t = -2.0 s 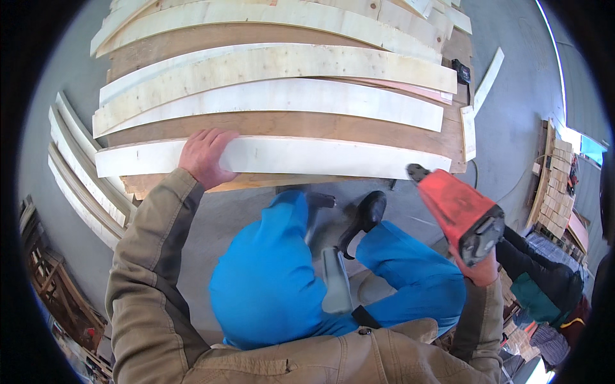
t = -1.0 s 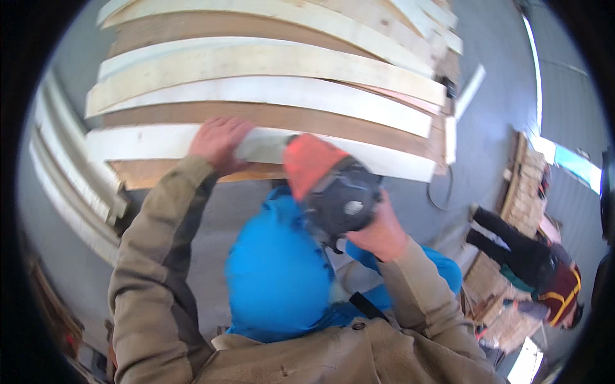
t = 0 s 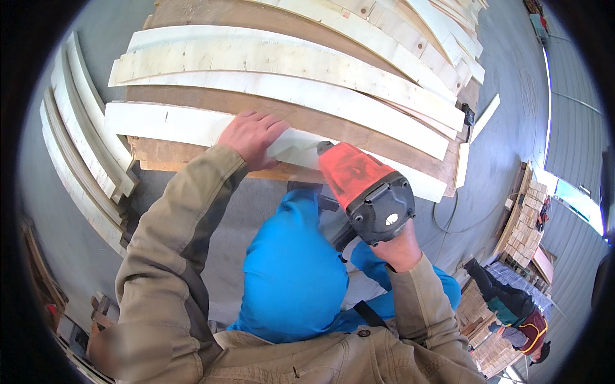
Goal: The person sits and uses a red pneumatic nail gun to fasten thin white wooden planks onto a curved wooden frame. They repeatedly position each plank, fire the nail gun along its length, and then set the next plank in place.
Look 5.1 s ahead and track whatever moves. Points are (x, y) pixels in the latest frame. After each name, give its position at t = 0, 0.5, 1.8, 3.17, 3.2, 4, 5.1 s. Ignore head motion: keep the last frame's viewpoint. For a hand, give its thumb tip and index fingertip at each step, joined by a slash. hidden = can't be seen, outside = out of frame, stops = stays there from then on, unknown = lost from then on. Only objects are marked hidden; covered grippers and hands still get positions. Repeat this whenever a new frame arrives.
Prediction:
red pneumatic nail gun: (363, 188) (368, 183) (382, 190) (427, 208) (431, 208) (435, 208) (440, 227)
curved stack of white planks: (286, 146) (289, 146) (288, 141) (304, 147) (304, 148) (317, 152) (345, 163)
left hand: (272, 155)/(285, 128) (269, 156)/(286, 127) (274, 150)/(289, 123) (265, 152)/(280, 123) (265, 152)/(280, 122) (254, 148)/(271, 120) (357, 182)/(377, 158)
right hand: (355, 227)/(359, 200) (361, 224)/(361, 200) (376, 227)/(376, 205) (412, 239)/(422, 215) (417, 237)/(427, 214) (423, 231)/(438, 209) (435, 248)/(440, 223)

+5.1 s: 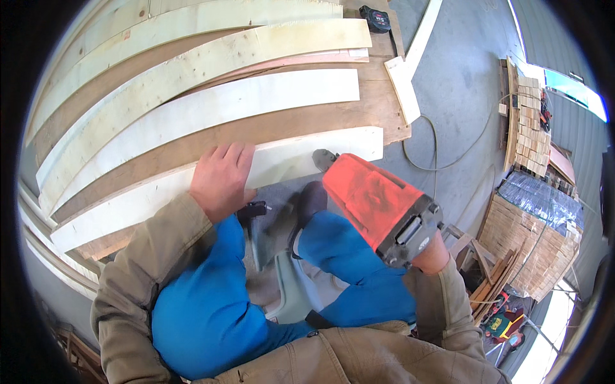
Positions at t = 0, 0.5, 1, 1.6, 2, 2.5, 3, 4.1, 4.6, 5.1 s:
red pneumatic nail gun: (379, 206) (347, 195) (348, 193) (349, 213) (343, 221) (353, 243) (392, 249) (386, 235) (388, 232) (380, 240)
curved stack of white planks: (216, 177) (204, 179) (201, 179) (200, 177) (201, 177) (202, 176) (213, 174) (223, 166) (220, 169) (267, 153)
left hand: (246, 188)/(251, 149) (253, 185)/(255, 146) (252, 179)/(254, 150) (253, 181)/(255, 146) (252, 178)/(254, 147) (251, 182)/(254, 145) (192, 205)/(176, 146) (151, 206)/(143, 178) (134, 221)/(113, 185) (129, 216)/(120, 190)
right hand: (377, 242)/(379, 199) (354, 234)/(357, 201) (357, 237)/(364, 192) (355, 251)/(357, 214) (348, 257)/(348, 215) (353, 268)/(350, 219) (394, 266)/(402, 223) (401, 256)/(398, 232) (401, 252)/(399, 230) (392, 258)/(384, 223)

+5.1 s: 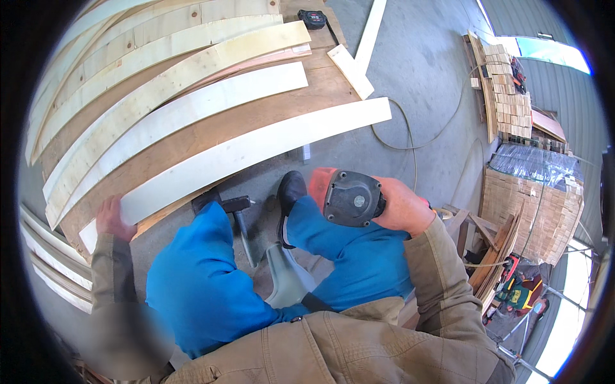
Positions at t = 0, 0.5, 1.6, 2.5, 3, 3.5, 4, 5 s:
red pneumatic nail gun: (346, 197) (351, 190) (344, 185) (329, 186) (311, 196) (287, 207) (240, 226) (264, 164)
curved stack of white planks: (245, 151) (262, 143) (234, 156) (230, 158) (234, 153) (237, 152) (248, 147) (244, 151)
left hand: (128, 219)/(120, 195) (203, 187)/(195, 151) (146, 213)/(138, 184) (144, 210)/(139, 185) (147, 206)/(141, 183) stops
right hand: (363, 214)/(346, 180) (369, 209)/(357, 182) (361, 207)/(346, 175) (342, 207)/(329, 176) (330, 220)/(314, 184) (305, 232)/(287, 188) (261, 246)/(237, 193) (277, 198)/(272, 167)

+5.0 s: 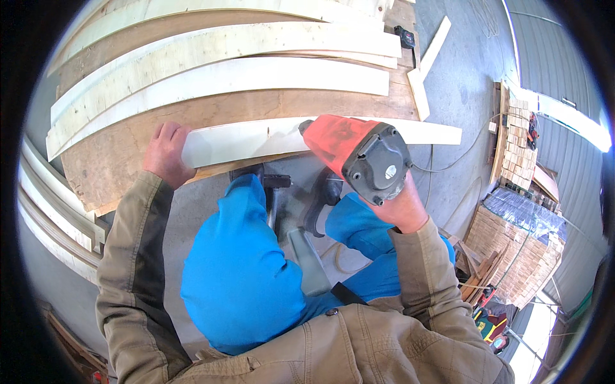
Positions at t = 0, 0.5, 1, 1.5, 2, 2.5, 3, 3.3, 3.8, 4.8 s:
red pneumatic nail gun: (356, 156) (357, 157) (360, 158) (365, 178) (363, 179) (288, 183) (255, 173) (239, 178) (231, 178) (236, 174)
curved stack of white planks: (315, 134) (313, 134) (311, 134) (317, 131) (315, 131) (311, 132) (304, 130) (300, 130) (297, 130) (295, 129)
left hand: (189, 158)/(190, 133) (187, 158)/(191, 132) (187, 159)/(189, 129) (186, 160)/(189, 127) (186, 163)/(189, 125) (189, 157)/(189, 130) (193, 159)/(192, 136) (204, 152)/(197, 129) (196, 163)/(192, 126) (198, 165)/(190, 130)
right hand: (358, 190)/(364, 161) (359, 194)/(360, 165) (360, 192)/(359, 161) (370, 209)/(368, 182) (363, 213)/(363, 182) (291, 218)/(285, 164) (258, 214)/(243, 163) (245, 222)/(230, 168) (235, 225)/(224, 164) (237, 221)/(226, 189)

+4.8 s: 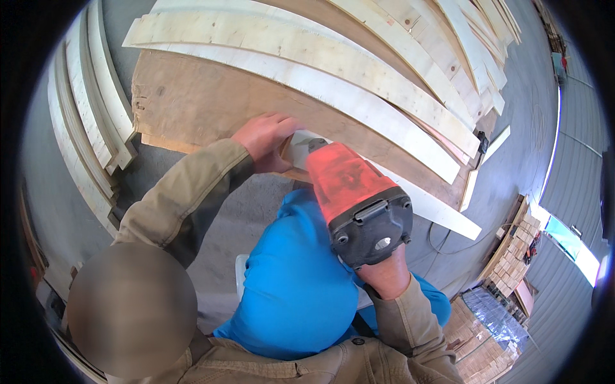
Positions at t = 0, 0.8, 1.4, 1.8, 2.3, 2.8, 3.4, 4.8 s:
red pneumatic nail gun: (357, 202) (363, 194) (360, 195) (357, 216) (361, 218) (452, 238) (446, 264) (429, 257)
curved stack of white planks: (396, 184) (400, 191) (399, 191) (388, 185) (387, 181) (385, 185) (402, 190) (413, 185)
left hand: (290, 162)/(303, 128) (291, 159)/(307, 129) (292, 160)/(309, 129) (289, 160)/(306, 128) (287, 159)/(305, 127) (284, 155)/(299, 123) (281, 147)/(303, 121) (289, 155)/(318, 133)
right hand: (334, 240)/(343, 209) (346, 237)/(347, 214) (348, 236)/(348, 211) (345, 254)/(343, 231) (347, 257)/(344, 229) (437, 271)/(457, 246) (440, 285)/(449, 270) (432, 278)/(435, 265)

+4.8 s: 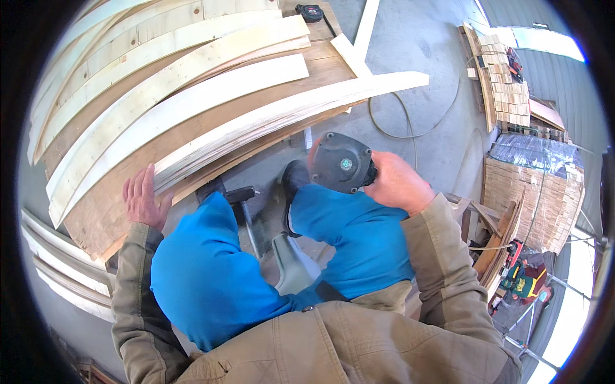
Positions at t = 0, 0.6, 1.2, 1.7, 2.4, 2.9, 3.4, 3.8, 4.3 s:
red pneumatic nail gun: (340, 163) (340, 157) (343, 156) (351, 152) (356, 145) (355, 149) (356, 146) (353, 147) (335, 130)
curved stack of white planks: (279, 113) (282, 115) (271, 125) (237, 120) (238, 123) (232, 122) (234, 121) (233, 124) (227, 128)
left hand: (159, 196)/(151, 169) (162, 191)/(158, 165) (137, 213)/(135, 188) (139, 199)/(127, 165) (142, 206)/(128, 171) (128, 217)/(118, 191) (127, 217)/(121, 199) (131, 215)/(125, 200) (133, 214)/(127, 199)
right hand: (366, 181)/(358, 165) (367, 175)/(360, 161) (371, 177)/(362, 161) (373, 173)/(368, 159) (377, 168)/(377, 157) (376, 170)/(373, 163) (374, 170)/(371, 160) (372, 168)/(369, 158) (348, 160)/(350, 143)

